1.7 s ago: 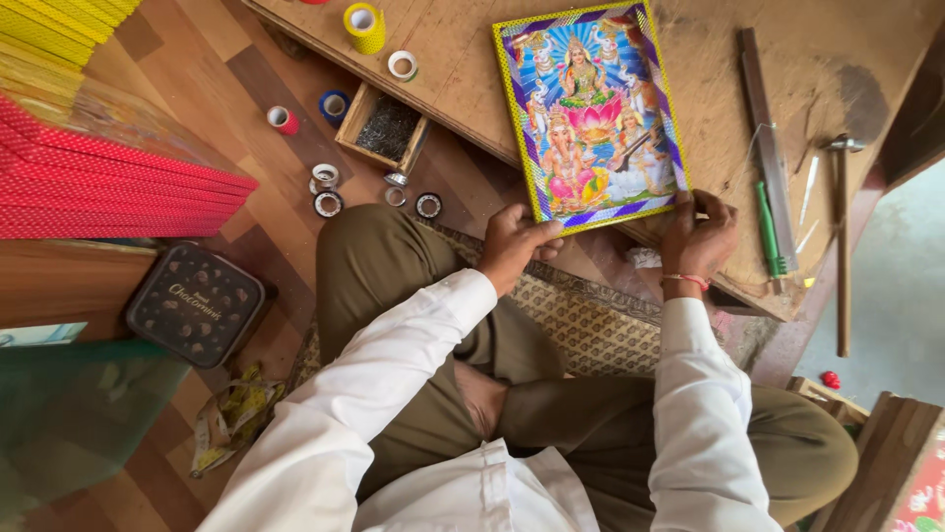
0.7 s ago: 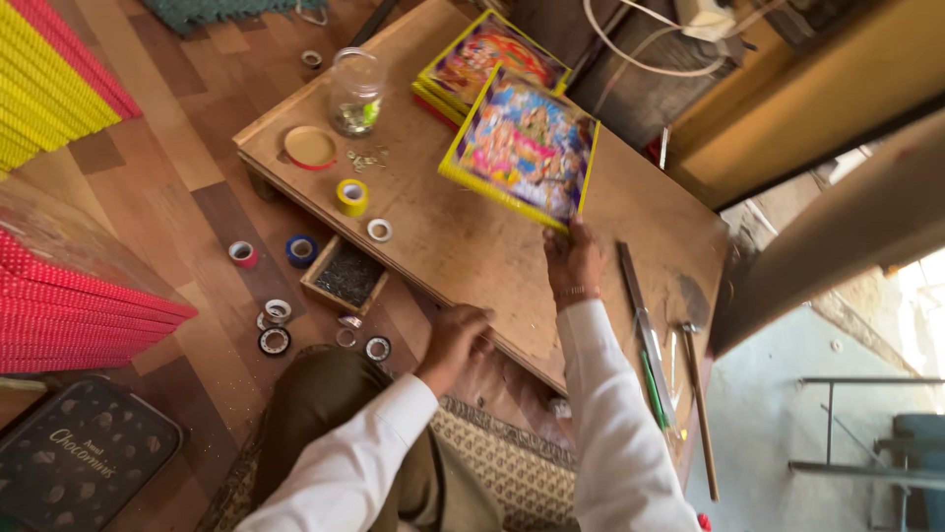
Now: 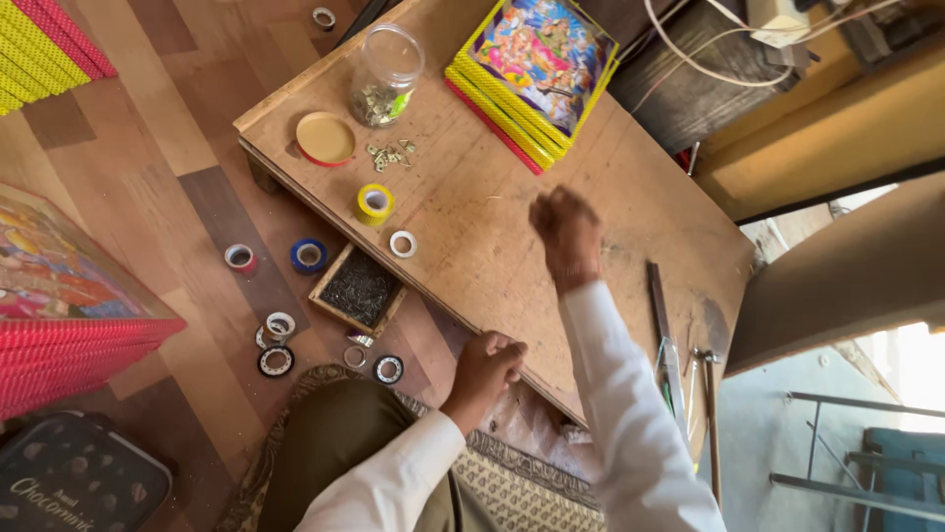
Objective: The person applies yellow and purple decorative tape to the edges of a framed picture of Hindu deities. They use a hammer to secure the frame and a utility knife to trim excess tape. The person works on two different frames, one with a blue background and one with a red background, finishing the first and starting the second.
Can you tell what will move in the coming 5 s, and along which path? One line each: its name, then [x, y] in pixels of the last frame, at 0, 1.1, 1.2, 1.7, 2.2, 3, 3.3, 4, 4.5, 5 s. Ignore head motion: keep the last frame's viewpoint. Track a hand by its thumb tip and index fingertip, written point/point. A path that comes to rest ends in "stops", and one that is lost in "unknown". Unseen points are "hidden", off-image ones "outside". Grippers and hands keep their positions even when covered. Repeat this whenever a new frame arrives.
red deity picture in wooden frame: hidden outside outside outside [848, 424] [507, 281] [513, 284] [500, 277] stops
left hand: [524, 348]/[519, 356] [461, 378]/[457, 374] [463, 378]/[458, 375] [492, 385]/[487, 385] [509, 380]/[502, 380] [448, 337]/[437, 320] [447, 343]/[430, 316] outside outside outside
right hand: [552, 189]/[556, 192] outside outside outside outside/[919, 531] [601, 369]/[625, 358] [563, 414]/[569, 400] [518, 396]/[524, 384] [523, 408]/[530, 399] [522, 413]/[528, 400]

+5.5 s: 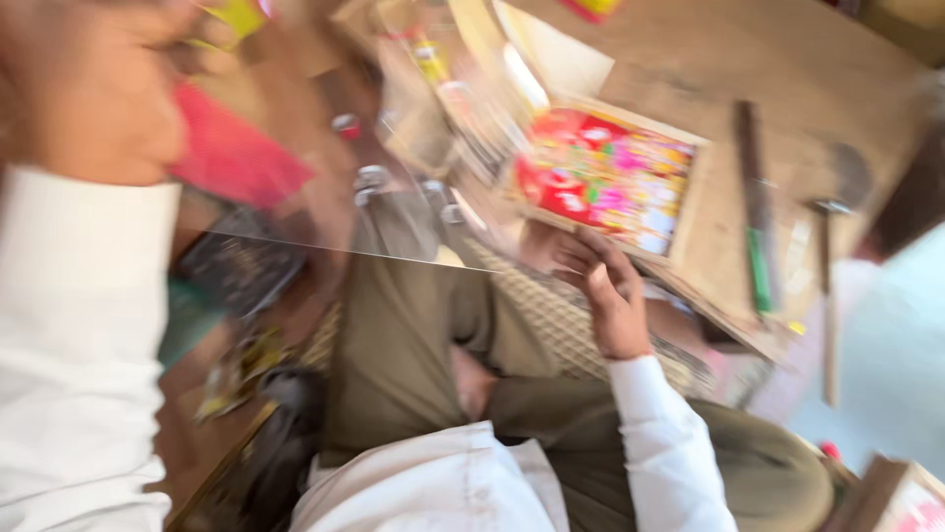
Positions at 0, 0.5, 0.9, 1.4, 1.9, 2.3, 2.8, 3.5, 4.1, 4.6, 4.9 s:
red deity picture in wooden frame: [608, 177] [608, 177] [606, 188] [591, 188] [590, 186] [599, 181] [591, 178] [570, 170] [570, 169] [580, 166] [592, 163]
clear glass sheet: [362, 140] [603, 171] [603, 176] [600, 177] [598, 177] [602, 173] [593, 172] [577, 167] [576, 168] [583, 166] [592, 163]
dark wooden straightedge: [756, 199] [756, 199] [756, 199] [756, 199] [756, 199] [756, 199] [756, 199] [756, 199] [761, 201] [761, 194] [775, 175]
left hand: outside [538, 174]/[512, 112] [514, 229]/[517, 171] [510, 228]/[512, 174] [509, 224]/[511, 172] [517, 222]/[515, 161] [504, 169]/[505, 148] [494, 158]/[491, 141] [493, 164]/[485, 144] [493, 160]/[489, 142] [593, 185]/[589, 142]
right hand: [596, 272]/[581, 231] [715, 249]/[723, 223] [698, 250]/[708, 229] [647, 282]/[676, 257] [654, 275]/[676, 255] [648, 270]/[678, 253] [641, 265]/[673, 249] [633, 254]/[674, 238] [763, 296]/[787, 293] [767, 280]/[786, 285] [785, 259]/[793, 258]

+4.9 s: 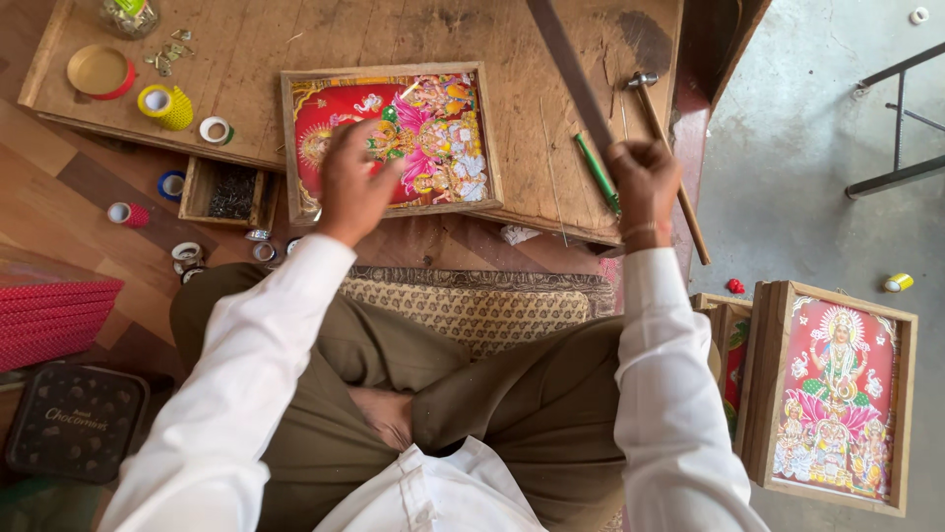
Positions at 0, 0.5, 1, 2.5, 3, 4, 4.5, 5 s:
dark wooden straightedge: [570, 71] [486, 133] [485, 140] stops
green glass cutter: [596, 176] [596, 176] [596, 176] [598, 166] [574, 199] [518, 101] [512, 52] hidden
left hand: [405, 159]/[379, 117] [503, 182]/[477, 79] [497, 190]/[483, 86] [494, 191]/[482, 88] [495, 191]/[484, 89] [495, 193]/[483, 97] stops
right hand: [611, 147]/[618, 143] [506, 215]/[502, 215] [495, 219]/[493, 215] [564, 176]/[574, 169] [557, 191]/[548, 180] [502, 102]/[501, 92] [489, 47]/[487, 46] unknown

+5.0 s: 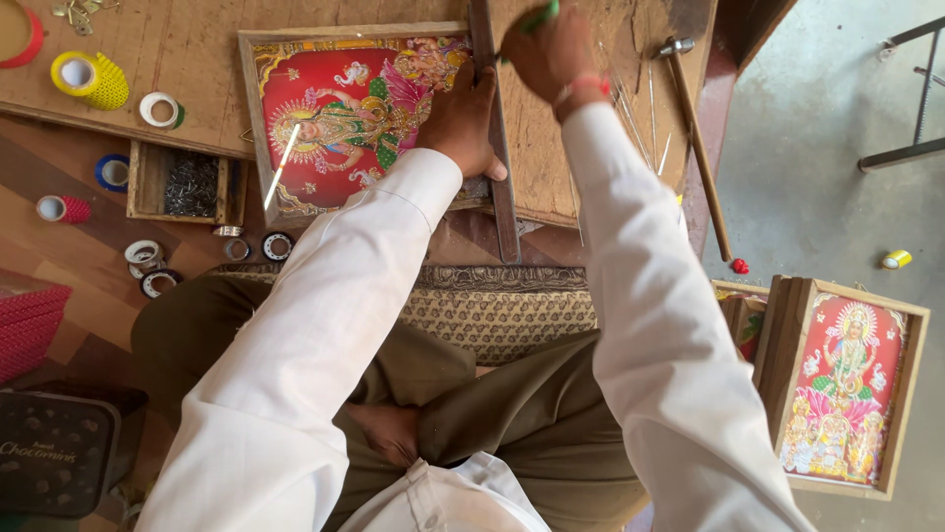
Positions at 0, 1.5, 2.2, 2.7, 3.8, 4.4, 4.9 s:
dark wooden straightedge: [495, 126] [532, 95] stops
green glass cutter: hidden [556, 163] [570, 196] [665, 132] [495, 198] [492, 180] [507, 176]
left hand: [502, 182]/[491, 63] [336, 214]/[297, 174] [331, 204]/[291, 165] [333, 205]/[295, 166] [334, 212]/[293, 170] [325, 212]/[304, 190] [323, 214]/[297, 181]

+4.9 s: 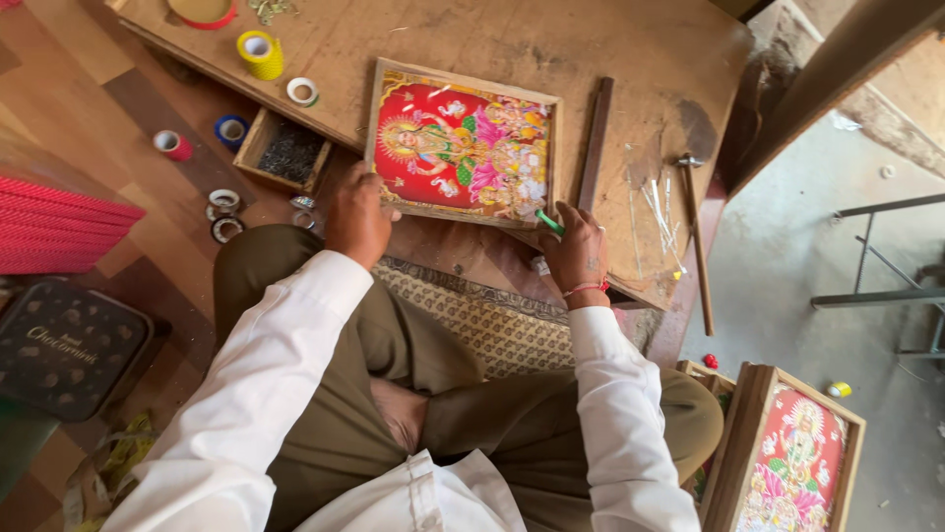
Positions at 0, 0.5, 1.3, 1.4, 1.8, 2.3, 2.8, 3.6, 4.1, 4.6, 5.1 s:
dark wooden straightedge: [594, 155] [615, 150] [625, 162] stops
green glass cutter: [549, 223] [636, 221] [617, 222] stops
yellow dotted tape roll: [261, 55] [261, 55] [261, 55] [261, 55] [261, 55] [261, 55] [265, 58] [472, 267] [461, 266] stops
left hand: [393, 213]/[384, 181] [400, 213]/[386, 165] [405, 213]/[395, 174] [405, 212]/[397, 177] [400, 205]/[393, 193] [326, 113]/[303, 87] [284, 61]/[269, 37] [461, 276]/[460, 262] [455, 277]/[454, 265] [458, 279]/[449, 260] [468, 290]/[450, 270]
right hand: [543, 235]/[557, 206] [623, 233]/[632, 227] [570, 223]/[584, 202] [560, 225]/[572, 204] [558, 221]/[569, 206] [588, 212]/[587, 200] [565, 217]/[581, 202] [505, 274]/[505, 245] [481, 285]/[482, 255] [477, 282]/[478, 260] [482, 275]/[482, 273]

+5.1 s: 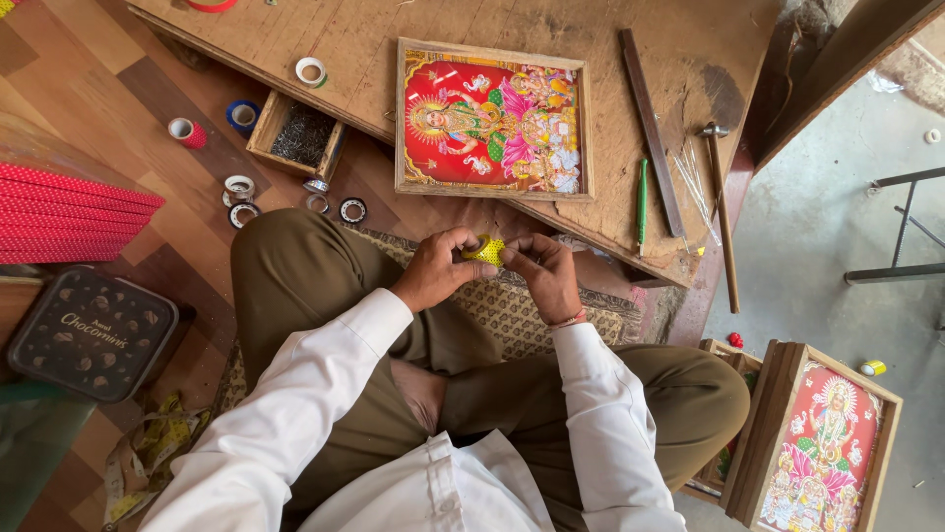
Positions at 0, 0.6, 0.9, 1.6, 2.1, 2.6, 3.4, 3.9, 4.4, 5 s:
yellow dotted tape roll: [484, 251] [407, 227] [368, 211] [376, 210] [378, 211] [376, 210] [382, 201] [380, 201] [383, 210] [386, 207]
left hand: [492, 271]/[472, 251] [437, 244]/[414, 226] [403, 222]/[361, 221] [399, 202]/[386, 199] [399, 201]/[386, 200] [398, 202]/[385, 201] [401, 194]/[390, 196] [401, 194]/[389, 195] [404, 198]/[394, 194] [410, 190]/[403, 191]
right hand: [505, 255]/[505, 253] [563, 217]/[566, 220] [590, 211]/[594, 218] [594, 209]/[594, 215] [594, 207]/[595, 214] [594, 210]/[596, 217] [596, 206]/[600, 215] [595, 206]/[599, 215] [595, 202]/[604, 196] [489, 217]/[501, 195]

